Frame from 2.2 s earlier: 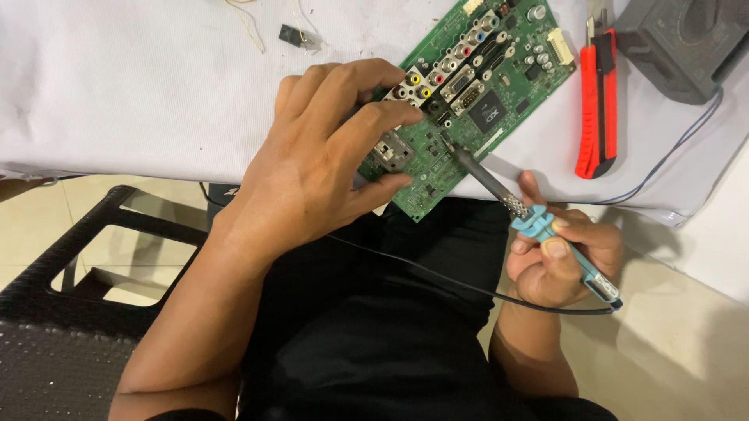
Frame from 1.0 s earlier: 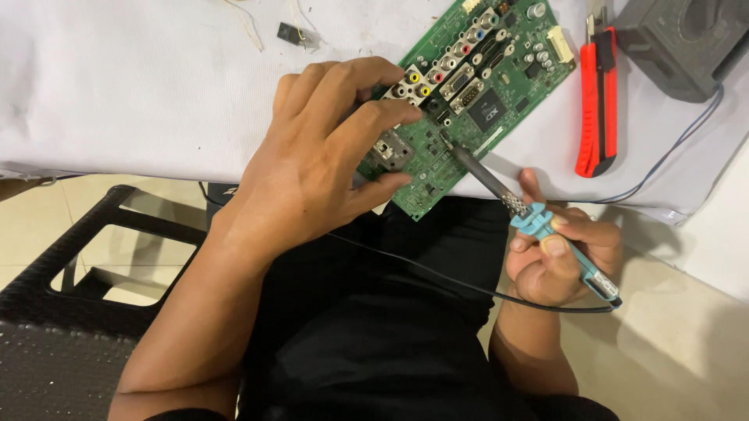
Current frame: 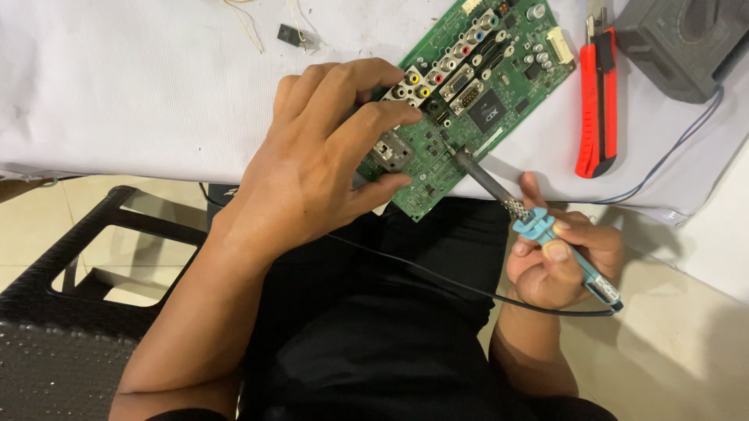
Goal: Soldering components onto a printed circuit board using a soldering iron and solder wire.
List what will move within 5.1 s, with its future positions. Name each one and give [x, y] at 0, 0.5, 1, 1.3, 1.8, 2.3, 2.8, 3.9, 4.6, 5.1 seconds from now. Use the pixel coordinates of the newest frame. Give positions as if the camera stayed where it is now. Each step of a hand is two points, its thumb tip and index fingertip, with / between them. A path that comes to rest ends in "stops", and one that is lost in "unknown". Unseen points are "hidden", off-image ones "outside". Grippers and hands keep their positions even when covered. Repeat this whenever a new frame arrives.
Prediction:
green circuit board: [458, 98] [457, 99] [457, 100] [456, 101] [455, 101] [457, 99] [456, 99] [457, 99] [450, 120] [463, 128]
soldering iron with light blue handle: [532, 222] [533, 223] [537, 221] [530, 218] [531, 219] [529, 217] [529, 217] [532, 220] [587, 239] [625, 203]
left hand: [406, 174]/[408, 116] [408, 171]/[409, 118] [408, 171]/[408, 120] [409, 172]/[408, 120] [408, 170]/[408, 121] [408, 173]/[407, 121] [404, 173]/[408, 120] [412, 169]/[409, 120] [395, 179]/[402, 147] [399, 181]/[412, 142]
right hand: [556, 238]/[562, 237] [557, 240]/[562, 236] [563, 239]/[568, 233] [557, 236]/[561, 233] [557, 236]/[561, 231] [555, 236]/[560, 232] [554, 235]/[558, 232] [558, 235]/[561, 235] [632, 279]/[625, 246] [661, 231]/[667, 221]

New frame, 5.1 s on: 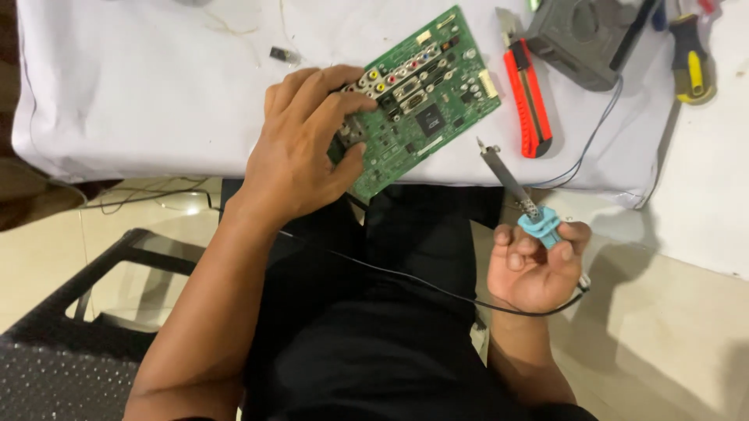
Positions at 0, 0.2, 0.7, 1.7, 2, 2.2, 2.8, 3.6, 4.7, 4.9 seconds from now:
green circuit board: [407, 106] [413, 100] [415, 99] [409, 83] [398, 81] [401, 77] stops
soldering iron with light blue handle: [536, 219] [536, 214] [542, 210] [519, 153] [512, 158] [496, 171] [486, 174] [487, 174] [491, 173] [503, 176]
left hand: [354, 144]/[366, 105] [355, 142]/[367, 103] [355, 143]/[370, 104] [357, 135]/[370, 97] [351, 129]/[362, 93] [355, 121]/[361, 94] stops
right hand: [563, 246]/[565, 235] [562, 237]/[564, 226] [565, 246]/[571, 228] [545, 174]/[553, 152] [531, 166]/[537, 147] [517, 182]/[520, 172] [508, 184]/[509, 176] [508, 182]/[507, 176] [511, 181]/[515, 176] [527, 181]/[528, 176]

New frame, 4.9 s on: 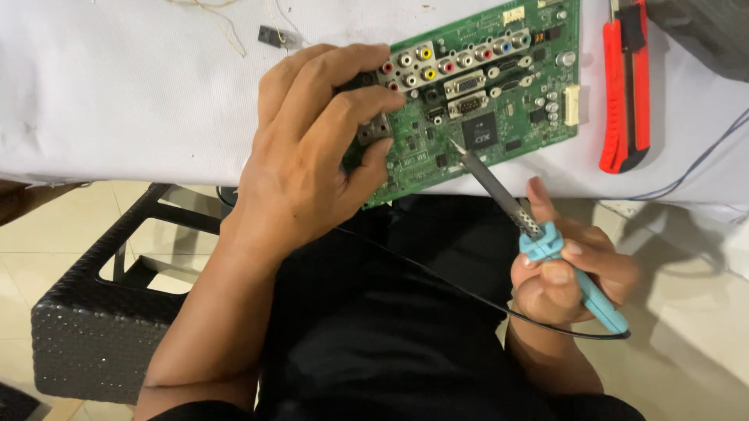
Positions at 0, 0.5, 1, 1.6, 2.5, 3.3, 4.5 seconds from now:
green circuit board: [458, 101] [467, 158] [428, 194] stops
soldering iron with light blue handle: [538, 239] [460, 312] [518, 285] [510, 332] [501, 397] [514, 380] [521, 335]
left hand: [375, 126]/[391, 97] [399, 163]/[395, 130] [383, 306]/[396, 300] [407, 344]/[331, 288] [385, 372]/[302, 306] [390, 350]/[317, 293] [385, 265]/[369, 255]
right hand: [566, 261]/[568, 247] [464, 324]/[470, 318] [554, 297]/[542, 310] [541, 342]/[544, 360] [520, 419]/outside [532, 404]/[546, 405] [550, 347]/[512, 325]

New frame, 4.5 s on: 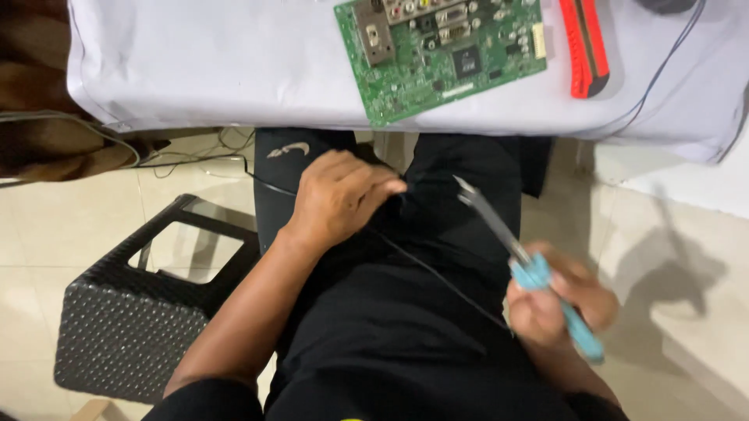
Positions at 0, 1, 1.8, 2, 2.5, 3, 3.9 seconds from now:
green circuit board: [442, 41] [450, 3] stops
soldering iron with light blue handle: [529, 269] [529, 142] [517, 161] [510, 144] [515, 175] [510, 175] [505, 159]
left hand: [404, 184]/[391, 180] [413, 100]/[393, 12] [421, 72]/[388, 13] stops
right hand: [556, 276]/[520, 263] [552, 149]/[557, 154] [526, 163]/[550, 159] [528, 150]/[534, 147] [526, 177]/[542, 186] [533, 182]/[518, 172] [520, 166]/[520, 169]

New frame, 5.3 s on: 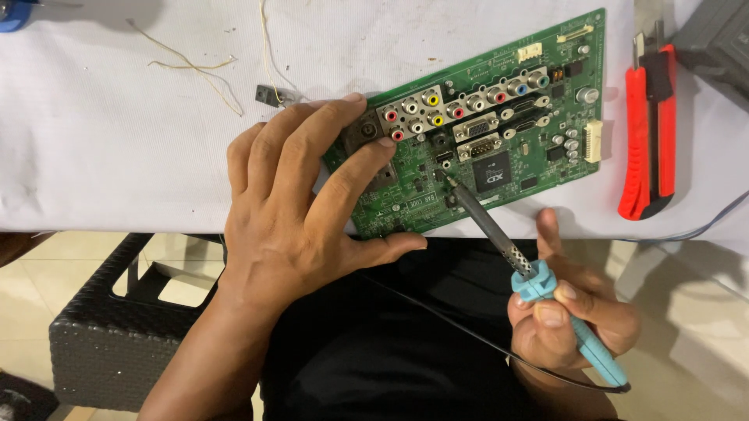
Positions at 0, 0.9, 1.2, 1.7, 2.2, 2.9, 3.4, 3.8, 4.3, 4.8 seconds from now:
green circuit board: [468, 141] [470, 142] [471, 139] [471, 139] [472, 138] [473, 138] [472, 139] [473, 135] [496, 132] [497, 128]
soldering iron with light blue handle: [531, 278] [540, 278] [539, 280] [535, 281] [536, 281] [536, 280] [536, 281] [543, 281] [513, 298] [519, 294]
left hand: [433, 238]/[384, 143] [433, 237]/[385, 143] [434, 238]/[386, 140] [434, 237]/[387, 141] [434, 238]/[387, 141] [436, 237]/[387, 141] [436, 239]/[388, 141] [434, 234]/[386, 137] [437, 222]/[410, 117] [442, 219]/[411, 114]
right hand: [557, 287]/[534, 268] [555, 287]/[556, 296] [557, 301]/[574, 297] [561, 304]/[563, 291] [555, 305]/[561, 289] [561, 304]/[563, 293] [560, 302]/[560, 298] [568, 304]/[572, 294] [530, 320]/[535, 312] [543, 319]/[538, 310]

